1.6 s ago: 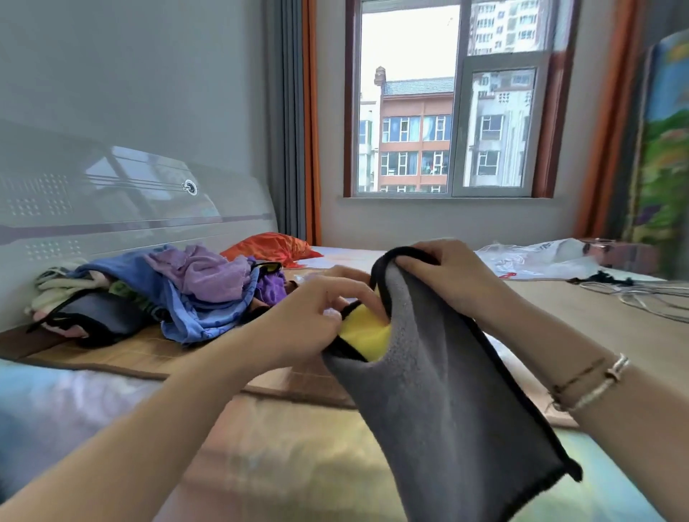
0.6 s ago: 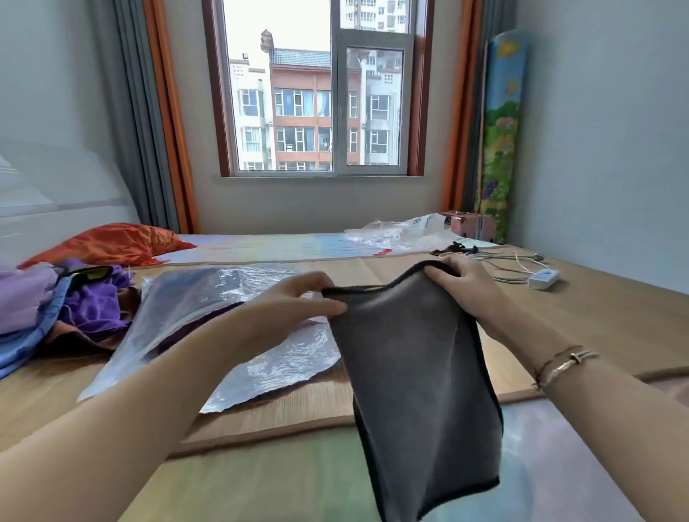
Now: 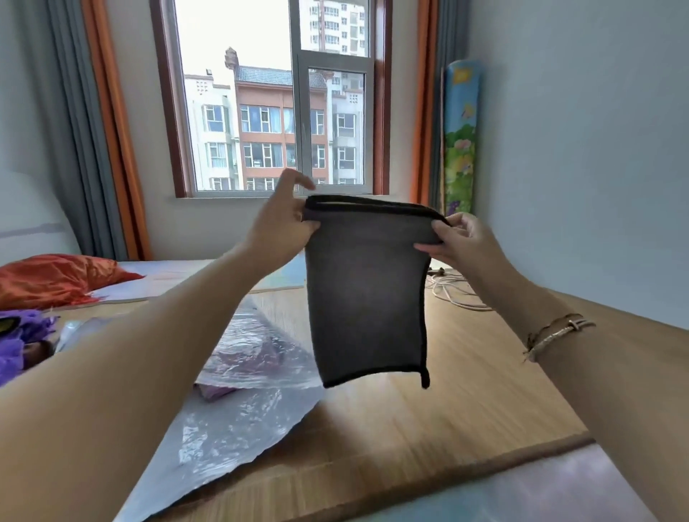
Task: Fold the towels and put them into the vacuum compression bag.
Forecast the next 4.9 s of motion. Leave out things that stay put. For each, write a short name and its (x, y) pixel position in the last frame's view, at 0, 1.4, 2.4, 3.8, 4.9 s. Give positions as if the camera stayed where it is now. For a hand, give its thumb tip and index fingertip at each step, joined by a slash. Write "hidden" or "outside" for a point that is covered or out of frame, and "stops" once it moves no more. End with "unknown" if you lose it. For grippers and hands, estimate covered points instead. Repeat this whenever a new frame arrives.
gray towel with black trim: (368, 291) (397, 460) (193, 381) (208, 371) (208, 371)
clear vacuum compression bag: (231, 387) (231, 387) (192, 386) (218, 349) (218, 349)
left hand: (312, 224)/(315, 193) (344, 437)/(333, 421) (48, 390)/(92, 319) outside outside
right hand: (433, 221)/(439, 228) (400, 435)/(395, 414) (225, 351)/(228, 327) outside outside

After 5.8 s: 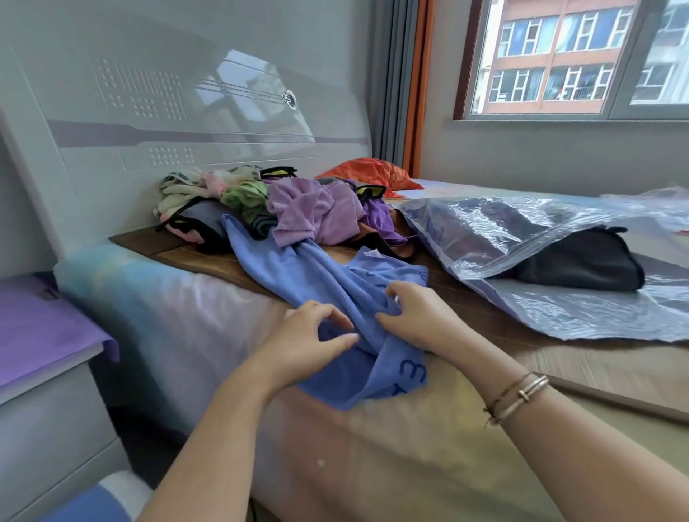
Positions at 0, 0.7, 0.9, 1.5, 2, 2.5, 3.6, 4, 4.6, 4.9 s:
blue rabbit-print towel: (339, 307) (446, 343) (459, 372) (454, 373) (452, 380) (501, 414) (502, 416) (508, 418) (647, 330) (635, 374)
left hand: (356, 336)/(353, 328) (459, 321)/(452, 327) (430, 370)/(438, 375) (449, 354)/(444, 349) (418, 316)/(413, 318) (492, 357)/(492, 355) (475, 323)/(483, 319) (494, 312)/(487, 317) (643, 155)/(628, 154) (688, 194)/(620, 205)
right hand: (378, 311)/(394, 309) (649, 283)/(626, 293) (686, 349)/(661, 356) (459, 315)/(446, 299) (473, 310)/(477, 324) (572, 353)/(577, 351) (497, 313)/(479, 316) (507, 322)/(487, 318) (678, 76)/(643, 75) outside/(682, 77)

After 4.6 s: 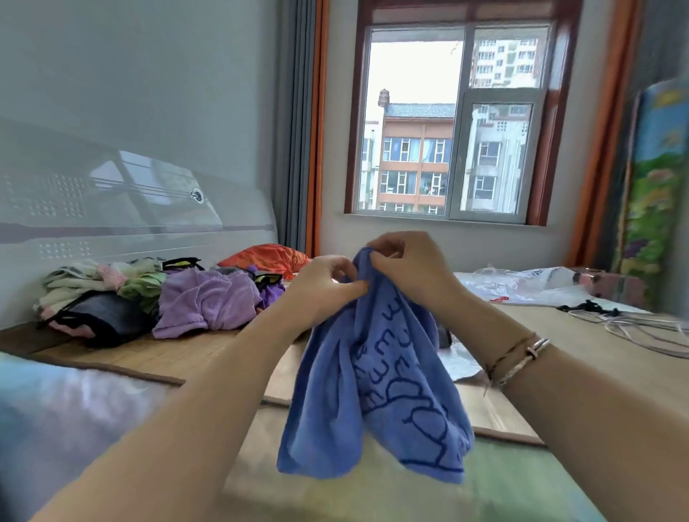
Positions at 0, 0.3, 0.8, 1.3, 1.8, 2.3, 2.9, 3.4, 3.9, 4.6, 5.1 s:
blue rabbit-print towel: (375, 371) (378, 396) (367, 429) (372, 444) (355, 454) (375, 452) (376, 454) (372, 443) (395, 451) (360, 407) (284, 343)
left hand: (368, 286)/(364, 285) (386, 304)/(360, 310) (340, 345)/(303, 357) (379, 329)/(365, 317) (352, 336)/(348, 322) (342, 376)/(321, 377) (358, 381)/(358, 392) (346, 359)/(342, 359) (332, 441)/(317, 441) (263, 300)/(224, 309) (173, 258)/(132, 248)
right hand: (374, 254)/(360, 254) (406, 247)/(390, 246) (424, 291)/(409, 286) (386, 299)/(370, 297) (374, 304)/(362, 301) (376, 308)/(362, 306) (392, 314)/(378, 312) (418, 288)/(406, 283) (433, 311)/(423, 305) (467, 260)/(458, 254) (379, 210)/(374, 206)

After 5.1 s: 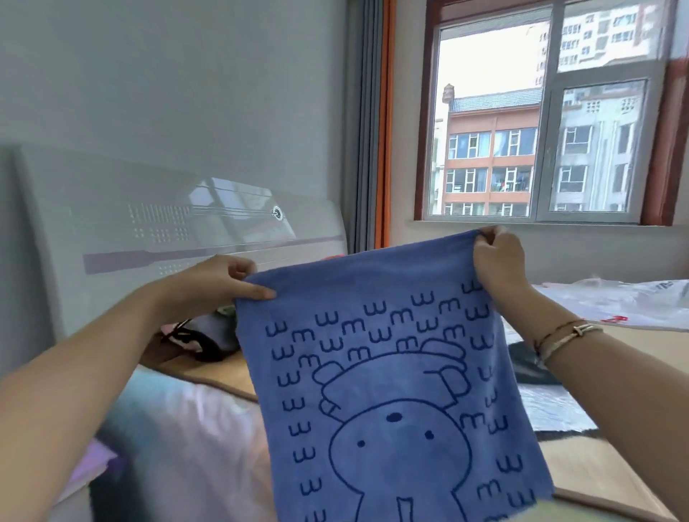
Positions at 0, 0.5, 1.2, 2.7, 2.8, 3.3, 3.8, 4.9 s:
blue rabbit-print towel: (388, 387) (312, 332) (299, 392) (335, 375) (343, 371) (347, 373) (362, 368) (480, 386)
clear vacuum compression bag: (544, 393) (544, 393) (544, 393) (544, 393) (544, 393) (544, 393) (544, 393) (516, 345)
left hand: (281, 299)/(245, 290) (240, 245)/(222, 234) (214, 405)/(211, 404) (317, 313)/(316, 318) (350, 317)/(348, 326) (338, 374)/(321, 387) (358, 334)/(364, 319) (445, 342)/(441, 354)
right hand: (485, 237)/(476, 231) (392, 235)/(381, 231) (395, 363)/(384, 367) (357, 322)/(360, 319) (373, 317)/(375, 317) (353, 389)/(351, 380) (388, 348)/(362, 287) (481, 361)/(480, 350)

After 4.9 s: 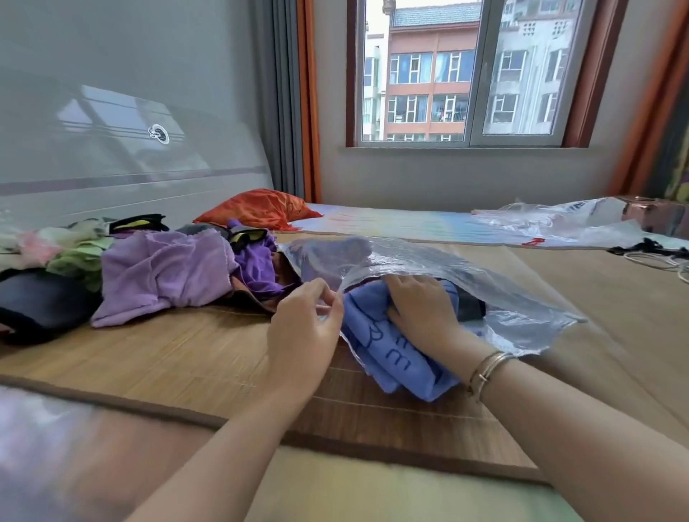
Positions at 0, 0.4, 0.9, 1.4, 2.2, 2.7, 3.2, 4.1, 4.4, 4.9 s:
blue rabbit-print towel: (393, 339) (355, 320) (379, 300) (372, 296) (363, 305) stops
lilac towel: (167, 272) (167, 272) (167, 272) (167, 272) (167, 272) (167, 272) (126, 330) (180, 413) (203, 482) outside
clear vacuum compression bag: (436, 285) (424, 296) (427, 293) (428, 289) (417, 279) stops
left hand: (343, 292)/(335, 310) (335, 289)/(328, 291) (332, 284)/(349, 293) (337, 285)/(345, 278) (103, 356)/(120, 339) (99, 355)/(114, 345) (127, 379)/(130, 357) (139, 372)/(145, 373) (169, 358)/(181, 356) (350, 422)/(286, 310)
right hand: (395, 308)/(394, 295) (353, 296)/(372, 278) (323, 309)/(327, 283) (333, 315)/(327, 294) (174, 362)/(177, 342) (193, 309)/(205, 300) (183, 351)/(187, 360) (203, 420)/(218, 413) (204, 438)/(266, 427) (400, 483)/(376, 430)

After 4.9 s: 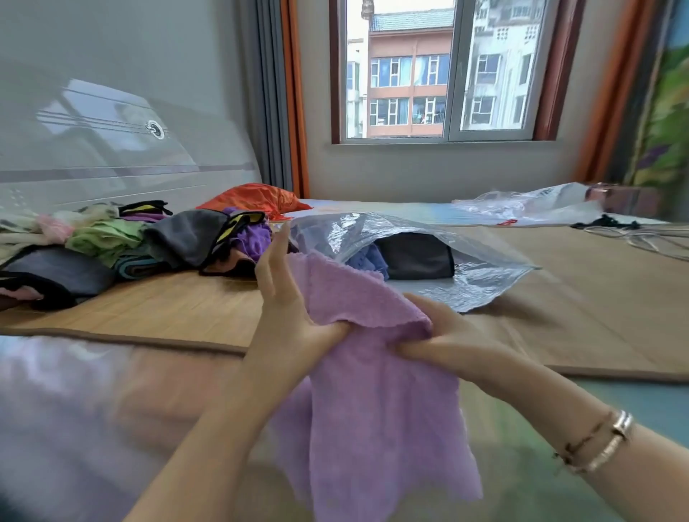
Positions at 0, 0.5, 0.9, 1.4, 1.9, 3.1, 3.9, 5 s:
lilac towel: (371, 387) (401, 394) (388, 388) (384, 398) (376, 404) (384, 388) (408, 324) (417, 386)
left hand: (355, 313)/(305, 227) (386, 351)/(388, 356) (384, 307)/(388, 310) (380, 310)/(377, 308) (363, 285)/(366, 303) (369, 241)/(361, 219) (263, 321)/(253, 330) (284, 316)/(283, 310)
right hand: (394, 351)/(375, 320) (423, 331)/(403, 312) (402, 308)/(392, 316) (377, 306)/(370, 300) (370, 312)/(374, 310) (372, 236)/(398, 245) (444, 116)/(464, 126) (442, 235)/(450, 239)

